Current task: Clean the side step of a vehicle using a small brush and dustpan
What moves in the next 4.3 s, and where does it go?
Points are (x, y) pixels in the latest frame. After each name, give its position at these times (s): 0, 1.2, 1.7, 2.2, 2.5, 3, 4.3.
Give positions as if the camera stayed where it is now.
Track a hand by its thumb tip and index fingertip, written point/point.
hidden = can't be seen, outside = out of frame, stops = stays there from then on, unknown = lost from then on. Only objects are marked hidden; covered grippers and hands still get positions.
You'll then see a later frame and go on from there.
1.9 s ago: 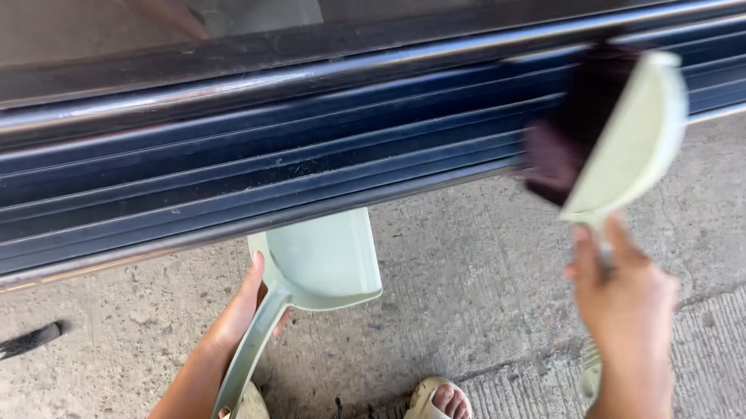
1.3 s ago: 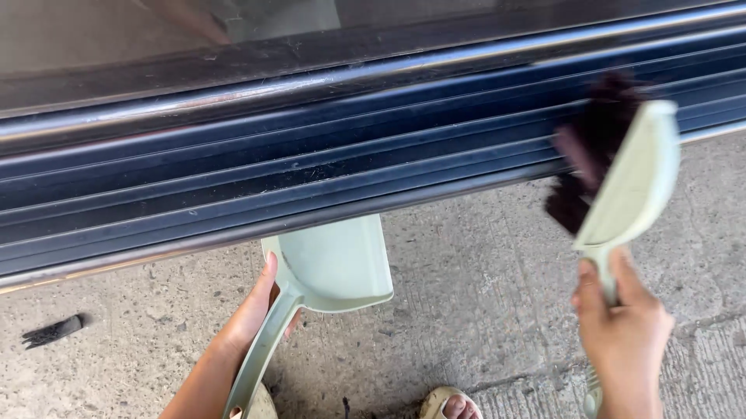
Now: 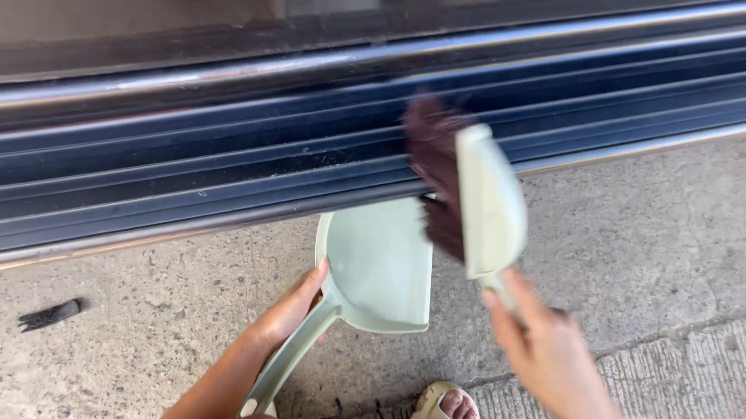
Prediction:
pale green hand brush with dark bristles: (480, 209) (278, 278) (219, 295) (281, 247) (253, 279) (300, 285) (311, 217)
pale green dustpan: (367, 274) (294, 311) (277, 240) (289, 288) (240, 331) (296, 229) (304, 275)
left hand: (325, 262)/(347, 279) (255, 268)/(296, 289) (233, 259)/(276, 300) (231, 254)/(284, 293) (234, 257)/(271, 316) (279, 297)/(278, 265) (253, 242)/(284, 289)
right hand: (490, 312)/(483, 279) (446, 322)/(348, 252) (409, 296)/(319, 207) (475, 300)/(361, 216) (382, 334)/(308, 260) (456, 345)/(366, 264) (469, 283)/(393, 192)

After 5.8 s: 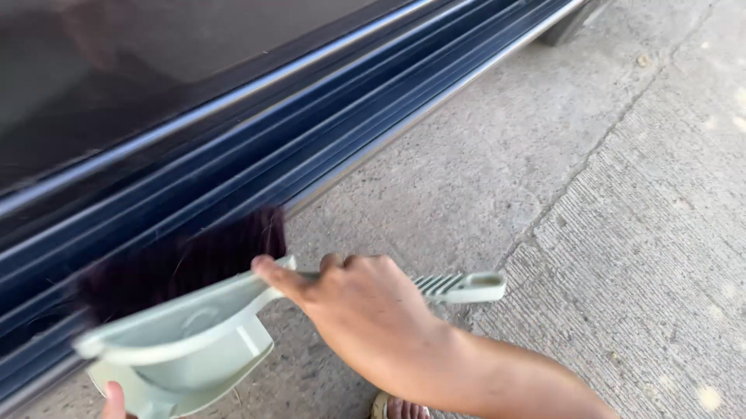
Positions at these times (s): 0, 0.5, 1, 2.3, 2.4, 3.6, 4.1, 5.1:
pale green hand brush with dark bristles: (198, 305) (273, 311) (314, 228) (279, 149) (267, 182) (333, 127) (367, 133) (356, 155)
pale green dustpan: (192, 375) (226, 349) (257, 325) (334, 257) (335, 258) (330, 253) (335, 247) (321, 246)
right hand: (336, 294)/(259, 254) (382, 296)/(323, 265) (428, 243)/(368, 207) (420, 145)/(325, 125) (407, 168)/(312, 149) (438, 140)/(394, 110) (468, 154)/(424, 131) (476, 171)/(430, 155)

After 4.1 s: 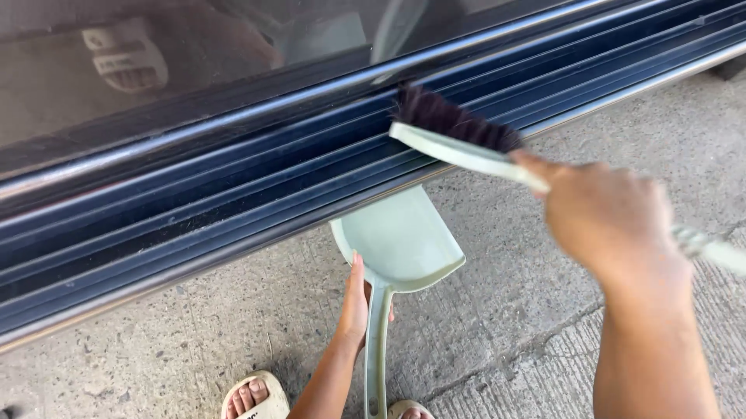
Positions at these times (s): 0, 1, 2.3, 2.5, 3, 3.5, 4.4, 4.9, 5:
pale green hand brush with dark bristles: (460, 144) (442, 165) (381, 211) (417, 134) (432, 136) (414, 153) (392, 141) (406, 152) (378, 187)
pale green dustpan: (394, 247) (380, 241) (377, 248) (382, 233) (383, 237) (383, 236) (378, 231) (384, 235) (385, 240)
left hand: (356, 256)/(396, 275) (340, 248)/(383, 272) (331, 239)/(384, 265) (333, 239)/(383, 271) (334, 240)/(385, 260) (336, 237)/(385, 258) (330, 235)/(377, 251) (338, 238)/(383, 248) (340, 237)/(386, 253)
right hand: (571, 196)/(525, 157) (574, 219)/(524, 185) (505, 221)/(450, 181) (529, 179)/(491, 124) (536, 180)/(508, 131) (527, 178)/(482, 148) (510, 171)/(468, 122) (514, 189)/(482, 143) (504, 211)/(450, 178)

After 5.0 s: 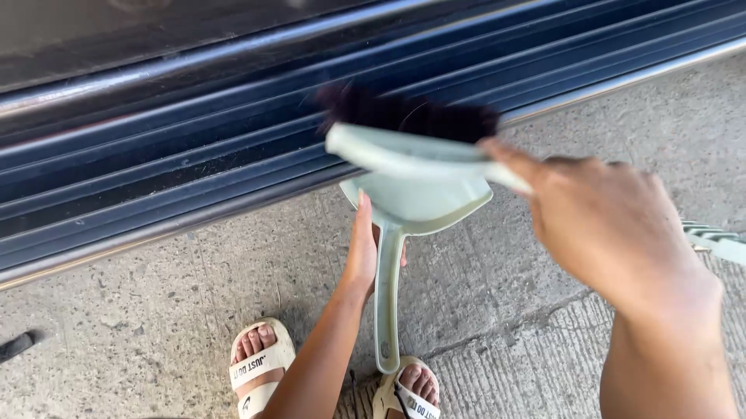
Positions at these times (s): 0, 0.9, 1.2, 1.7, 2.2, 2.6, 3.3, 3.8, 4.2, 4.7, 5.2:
pale green hand brush with dark bristles: (414, 144) (430, 130) (491, 77) (482, 108) (480, 138) (508, 147) (548, 100) (470, 183) (494, 147) (486, 156) (457, 160)
left hand: (364, 196)/(409, 217) (360, 199)/(401, 222) (362, 200)/(410, 221) (366, 203)/(406, 234) (372, 203)/(410, 241) (376, 203)/(415, 227) (374, 203)/(418, 232) (376, 204)/(415, 229) (372, 201)/(406, 239) (377, 205)/(411, 253) (368, 205)/(408, 229)
right hand: (555, 183)/(496, 141) (563, 177)/(500, 132) (598, 146)/(575, 84) (602, 163)/(541, 116) (607, 182)/(540, 146) (641, 194)/(592, 144) (665, 188)/(611, 138) (597, 215)/(546, 204) (610, 199)/(554, 165) (601, 202)/(548, 167) (570, 215)/(505, 176)

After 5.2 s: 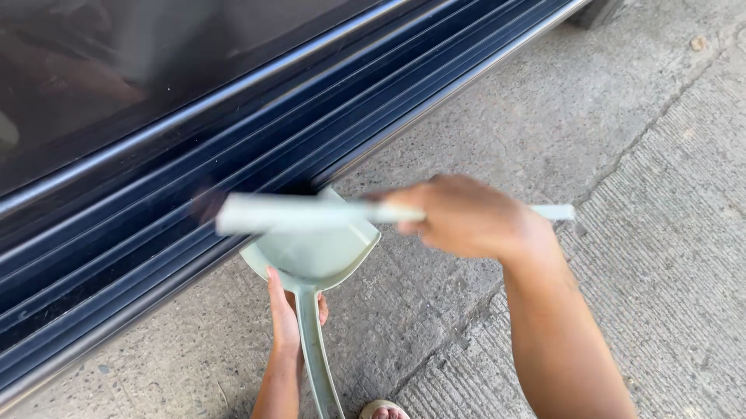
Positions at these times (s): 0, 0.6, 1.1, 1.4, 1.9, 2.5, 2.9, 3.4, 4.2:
pale green hand brush with dark bristles: (301, 212) (262, 237) (278, 226) (278, 228) (285, 221) (268, 239) (278, 171) (277, 166) (241, 229)
left hand: (268, 269)/(320, 275) (268, 268)/(323, 276) (274, 268)/(327, 277) (281, 268)/(330, 288) (282, 269)/(330, 285) (272, 270)/(321, 283) (270, 265)/(322, 288) (268, 268)/(321, 284) (270, 269)/(321, 279)
right hand: (413, 226)/(351, 210) (389, 219)/(331, 208) (382, 221)/(337, 204) (396, 216)/(337, 203) (394, 215)/(349, 194) (376, 223)/(329, 205) (425, 166)/(346, 139) (413, 172)/(346, 140) (386, 209)/(301, 197)

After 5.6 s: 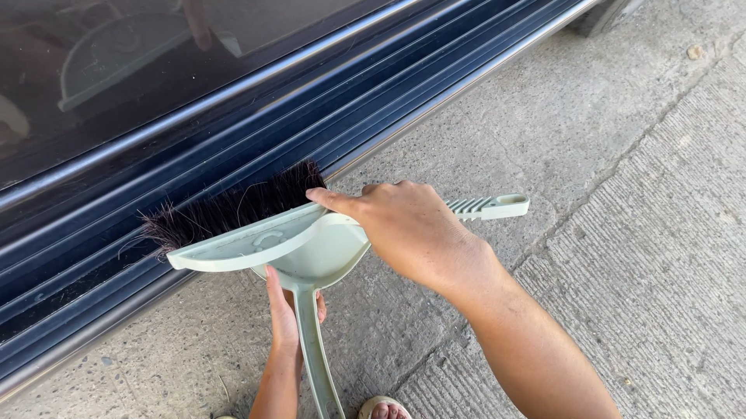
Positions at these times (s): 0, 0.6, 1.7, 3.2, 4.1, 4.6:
pale green hand brush with dark bristles: (254, 233) (254, 231) hidden (248, 236) (257, 202) (252, 202)
pale green dustpan: (312, 263) (301, 261) (305, 248) (310, 275) (311, 253) (311, 253)
left hand: (266, 268)/(318, 272) (253, 269)/(308, 276) (259, 266)/(313, 270) (267, 271)/(321, 284) (267, 261)/(320, 261) (266, 263)/(314, 256)
right hand: (389, 213)/(309, 190) (401, 207)/(311, 188) (435, 152)/(441, 172) (384, 215)/(309, 198) (378, 206)/(319, 170) (376, 206)/(314, 177)

